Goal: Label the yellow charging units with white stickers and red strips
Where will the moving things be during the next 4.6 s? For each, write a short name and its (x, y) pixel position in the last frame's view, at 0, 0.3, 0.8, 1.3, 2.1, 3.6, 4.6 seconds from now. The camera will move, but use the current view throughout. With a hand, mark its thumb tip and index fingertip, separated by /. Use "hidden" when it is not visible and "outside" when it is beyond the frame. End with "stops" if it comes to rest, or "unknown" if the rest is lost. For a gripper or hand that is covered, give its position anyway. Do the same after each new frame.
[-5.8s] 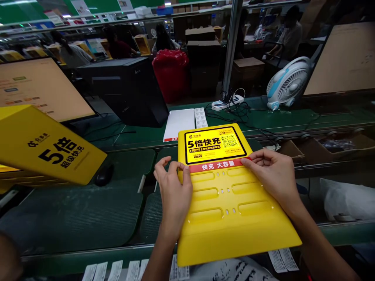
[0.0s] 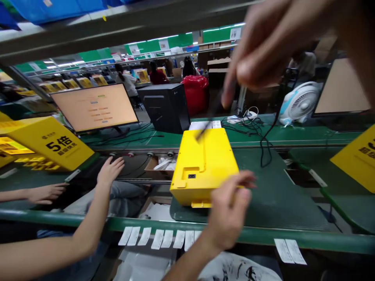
yellow charging unit: (205, 165) (205, 165) (205, 165) (228, 164) (228, 160) (227, 157) (226, 157)
black power cable: (216, 108) (227, 160) (217, 134) (228, 134) stops
small white sticker: (295, 251) (295, 251) (295, 251) (295, 251) (295, 240) (244, 160) (244, 160)
left hand: (247, 192)/(252, 176) (229, 164)/(233, 165) (221, 152)/(221, 151) (206, 167)/(203, 158) (217, 172)/(203, 152) stops
right hand: (230, 88)/(243, 98) (230, 150)/(231, 150) (219, 162)/(224, 162) (221, 174)/(223, 177) (304, 254)/(304, 258) (242, 168)/(250, 165) (243, 168)/(250, 166)

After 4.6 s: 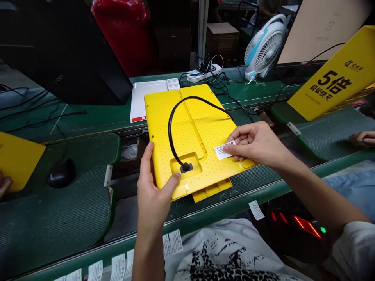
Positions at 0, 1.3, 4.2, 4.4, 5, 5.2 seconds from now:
yellow charging unit: (192, 140) (194, 140) (226, 155) stops
red strip label with white text: hidden hidden hidden (133, 97) (198, 121) (217, 99)
white backing sheet: hidden hidden hidden (128, 88) (178, 100) (152, 105)
right hand: (219, 156)/(227, 148) (224, 150)/(229, 148) unknown

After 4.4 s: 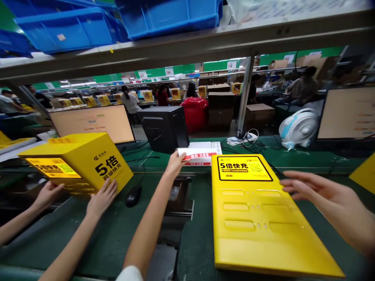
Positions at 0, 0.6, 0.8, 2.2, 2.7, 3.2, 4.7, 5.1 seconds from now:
red strip label with white text: (198, 156) (238, 184) (250, 175) (233, 224) (229, 215) (227, 208) (250, 181) (250, 181)
white backing sheet: (198, 152) (230, 173) (219, 174) (226, 191) hidden outside hidden hidden
left hand: (188, 147)/(189, 147) (222, 180)/(199, 154) (257, 188)/(255, 164) (256, 189)/(249, 166) outside outside (225, 180)/(226, 185) (223, 180)/(225, 185)

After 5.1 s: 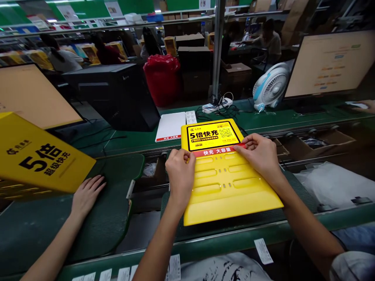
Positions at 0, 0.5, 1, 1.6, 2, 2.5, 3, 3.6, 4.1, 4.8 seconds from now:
right hand: (232, 147)/(242, 145) (234, 147)/(242, 145) (234, 148)/(241, 145) (234, 148)/(241, 146) (238, 145)/(240, 146) (242, 141)/(243, 142) (233, 147)/(240, 145) (232, 147)/(241, 145) (232, 147)/(241, 145) (234, 149)/(241, 147)

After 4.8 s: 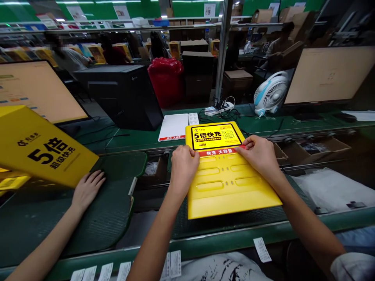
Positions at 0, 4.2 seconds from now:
white sheet with red strip label: (174, 127) (171, 119)
left hand: (194, 152)/(194, 157) (167, 120)/(169, 116)

